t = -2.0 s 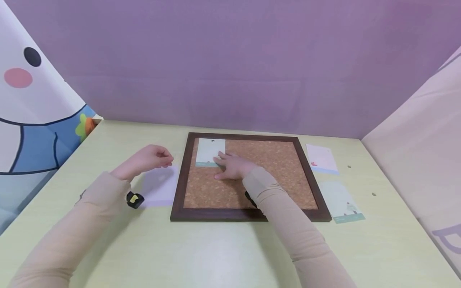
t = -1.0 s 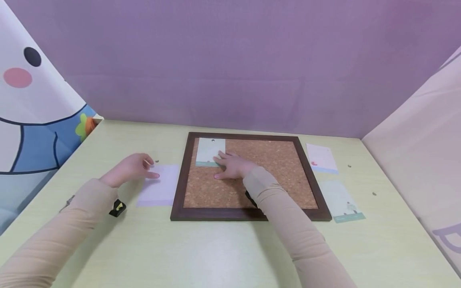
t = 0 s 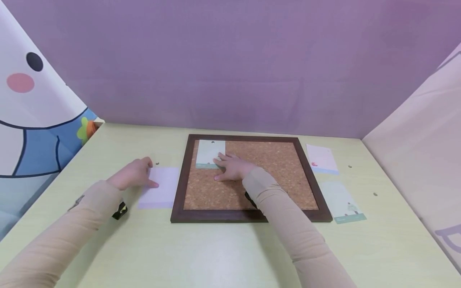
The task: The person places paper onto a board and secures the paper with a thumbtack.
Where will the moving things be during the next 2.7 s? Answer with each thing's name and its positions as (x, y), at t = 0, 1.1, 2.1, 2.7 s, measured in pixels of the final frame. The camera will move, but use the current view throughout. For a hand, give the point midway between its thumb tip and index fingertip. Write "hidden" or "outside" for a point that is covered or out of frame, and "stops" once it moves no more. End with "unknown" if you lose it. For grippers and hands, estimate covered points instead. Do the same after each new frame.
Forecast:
left hand: (153, 177) (153, 176) (146, 171) unknown

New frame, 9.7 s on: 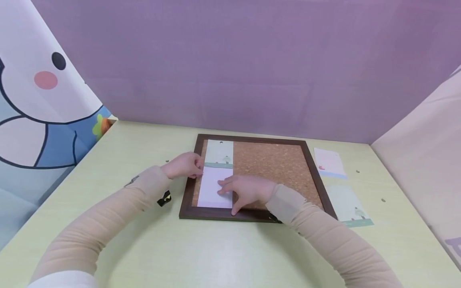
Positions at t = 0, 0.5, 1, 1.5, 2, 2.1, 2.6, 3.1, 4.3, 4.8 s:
left hand: (198, 172) (189, 158) (179, 152) (170, 149) (165, 153) (166, 155) (165, 159) stops

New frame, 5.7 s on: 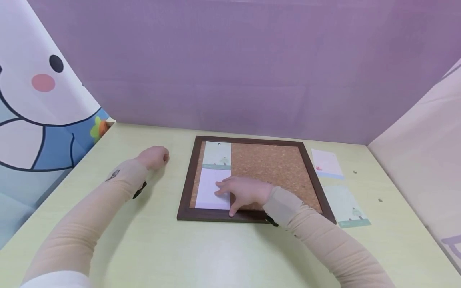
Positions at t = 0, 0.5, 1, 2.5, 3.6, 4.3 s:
small metal thumbtack: hidden hidden (171, 158) (198, 159) (216, 171) (216, 174)
left hand: (161, 162) (161, 160) (169, 157) (198, 159) (214, 170) (214, 174)

